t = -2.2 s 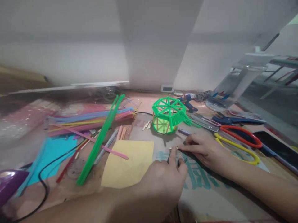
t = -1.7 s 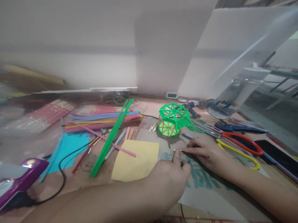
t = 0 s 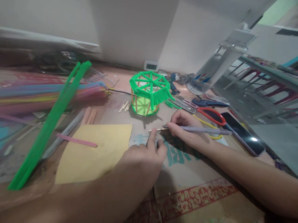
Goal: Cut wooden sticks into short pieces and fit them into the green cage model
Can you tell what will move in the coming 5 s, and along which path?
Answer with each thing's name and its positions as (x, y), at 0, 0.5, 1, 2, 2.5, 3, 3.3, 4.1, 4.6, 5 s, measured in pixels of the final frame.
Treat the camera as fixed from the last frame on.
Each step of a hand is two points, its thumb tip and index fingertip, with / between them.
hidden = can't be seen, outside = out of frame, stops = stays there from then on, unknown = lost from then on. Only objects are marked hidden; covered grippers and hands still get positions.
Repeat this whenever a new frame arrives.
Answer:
purple pen: (198, 129) (196, 128) (194, 128) (191, 130) (192, 130) (202, 134) (247, 104) (210, 101) stops
right hand: (166, 123)/(174, 126) (166, 123)/(173, 126) (163, 125)/(173, 129) (161, 127)/(172, 129) (161, 127)/(172, 129) (179, 130)/(170, 132) (248, 95)/(213, 106) (225, 80)/(211, 108) (230, 78)/(211, 108) (232, 76)/(209, 108)

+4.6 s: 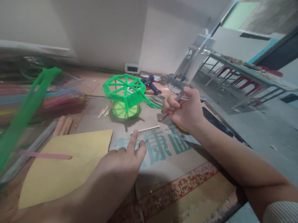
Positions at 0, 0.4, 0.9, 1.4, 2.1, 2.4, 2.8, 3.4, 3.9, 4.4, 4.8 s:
purple pen: (177, 99) (177, 99) (167, 118) (168, 121) (167, 122) (167, 123) (167, 123) (167, 122) (166, 123) (171, 121) (240, 100)
long wooden stick: (146, 130) (146, 130) (146, 130) (146, 130) (146, 130) (146, 130) (146, 130) (146, 130) (146, 130) (142, 134) (143, 137)
left hand: (126, 156)/(138, 144) (126, 155)/(138, 144) (127, 156)/(139, 143) (132, 155)/(139, 143) (130, 157)/(138, 145) (131, 158)/(140, 144) (131, 157)/(139, 144) (131, 156)/(140, 143) (127, 157)/(140, 144) (129, 132)/(129, 134) (120, 138)/(121, 138)
right hand: (190, 78)/(182, 105) (192, 76)/(180, 105) (168, 102)/(148, 121) (145, 124)/(154, 125) (145, 123)/(154, 125) (145, 124)/(154, 126) (145, 123)/(154, 125) (145, 123)/(153, 126) (145, 122)/(153, 126) (147, 119)/(149, 125) (217, 85)/(190, 102)

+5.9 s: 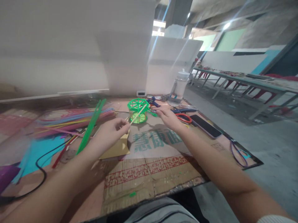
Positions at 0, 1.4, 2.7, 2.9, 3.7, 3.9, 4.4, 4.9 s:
scissors with red and yellow handles: (179, 118) hidden (157, 135) (154, 135) (151, 136) (150, 136) (152, 137) (154, 139)
long wooden stick: (138, 114) (131, 107) (141, 114) (142, 114) (143, 115) stops
left hand: (130, 126)/(128, 130) (127, 123)/(125, 127) (136, 127)/(133, 137) (135, 128)/(140, 131) (135, 128)/(140, 132) (135, 129)/(139, 135) (136, 129)/(140, 136) (136, 131)/(136, 141)

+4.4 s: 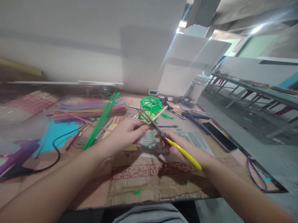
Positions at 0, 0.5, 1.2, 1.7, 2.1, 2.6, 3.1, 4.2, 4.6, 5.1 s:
scissors with red and yellow handles: (166, 138) (167, 141) (166, 146) (165, 147) (172, 137) (187, 120) (185, 121) stops
long wooden stick: (159, 115) (159, 116) (157, 117) (157, 117) (137, 101) (134, 108) hidden hidden hidden hidden
yellow paper sheet: (125, 142) (125, 142) (125, 142) (125, 142) (125, 142) (125, 142) (125, 142) (135, 143) stops
left hand: (150, 127)/(151, 135) (150, 129)/(147, 140) (151, 138)/(159, 127) (149, 135)/(156, 124) (134, 122)/(141, 112) (128, 123)/(131, 115) (136, 121)/(139, 109) (137, 147)/(138, 132) (138, 142)/(136, 136) (140, 146)/(136, 137)
right hand: (170, 150)/(156, 138) (162, 146)/(158, 142) (163, 158)/(161, 151) (158, 154)/(159, 151) (164, 143)/(164, 135) (186, 124)/(187, 116) (187, 125)/(187, 118) (143, 127)/(140, 129) (143, 132)/(142, 134) (141, 135)/(143, 137)

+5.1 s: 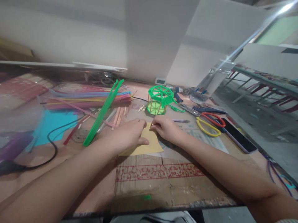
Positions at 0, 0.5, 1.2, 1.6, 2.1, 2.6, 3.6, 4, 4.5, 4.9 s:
short wooden stick piece: (152, 125) (151, 128) (152, 127) (151, 127) (153, 124) (153, 124) (153, 125) (158, 123) (156, 121) (154, 124)
left hand: (147, 142)/(143, 132) (148, 142)/(144, 131) (148, 142)/(143, 132) (148, 141)/(143, 132) (148, 142)/(143, 132) (148, 142)/(144, 132) (145, 139)/(142, 131) (153, 123)/(156, 125) (153, 122)/(152, 128) (151, 123)/(148, 128)
right hand: (149, 130)/(151, 132) (149, 131)/(151, 133) (149, 132)/(152, 134) (150, 131)/(152, 133) (151, 130)/(152, 132) (151, 130)/(153, 132) (154, 122)/(153, 123) (161, 119)/(158, 122) (157, 122)/(153, 120) (156, 119)/(153, 121)

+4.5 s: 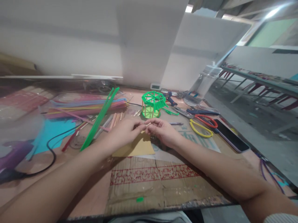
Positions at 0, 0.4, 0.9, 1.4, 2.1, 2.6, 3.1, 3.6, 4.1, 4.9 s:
short wooden stick piece: (148, 125) (147, 127) (140, 137) hidden hidden hidden hidden (149, 124) (142, 109) hidden
green cage model: (153, 104) (153, 104) (153, 104) (153, 104) (153, 104) (153, 104) (153, 104) (153, 104) (153, 104) (158, 110)
left hand: (145, 126)/(145, 132) (144, 127)/(142, 132) (142, 142)/(138, 137) (142, 142)/(138, 137) (141, 143)/(138, 137) (142, 143)/(138, 138) (143, 143)/(139, 136) (145, 129)/(144, 131) (142, 112)/(140, 111) (147, 120)/(155, 116)
right hand: (148, 126)/(145, 124) (148, 123)/(146, 125) (141, 138)/(141, 140) (141, 137)/(142, 138) (143, 136)/(142, 138) (144, 135)/(143, 139) (144, 131)/(145, 134) (150, 120)/(148, 124) (159, 120)/(160, 125) (166, 112)/(160, 113)

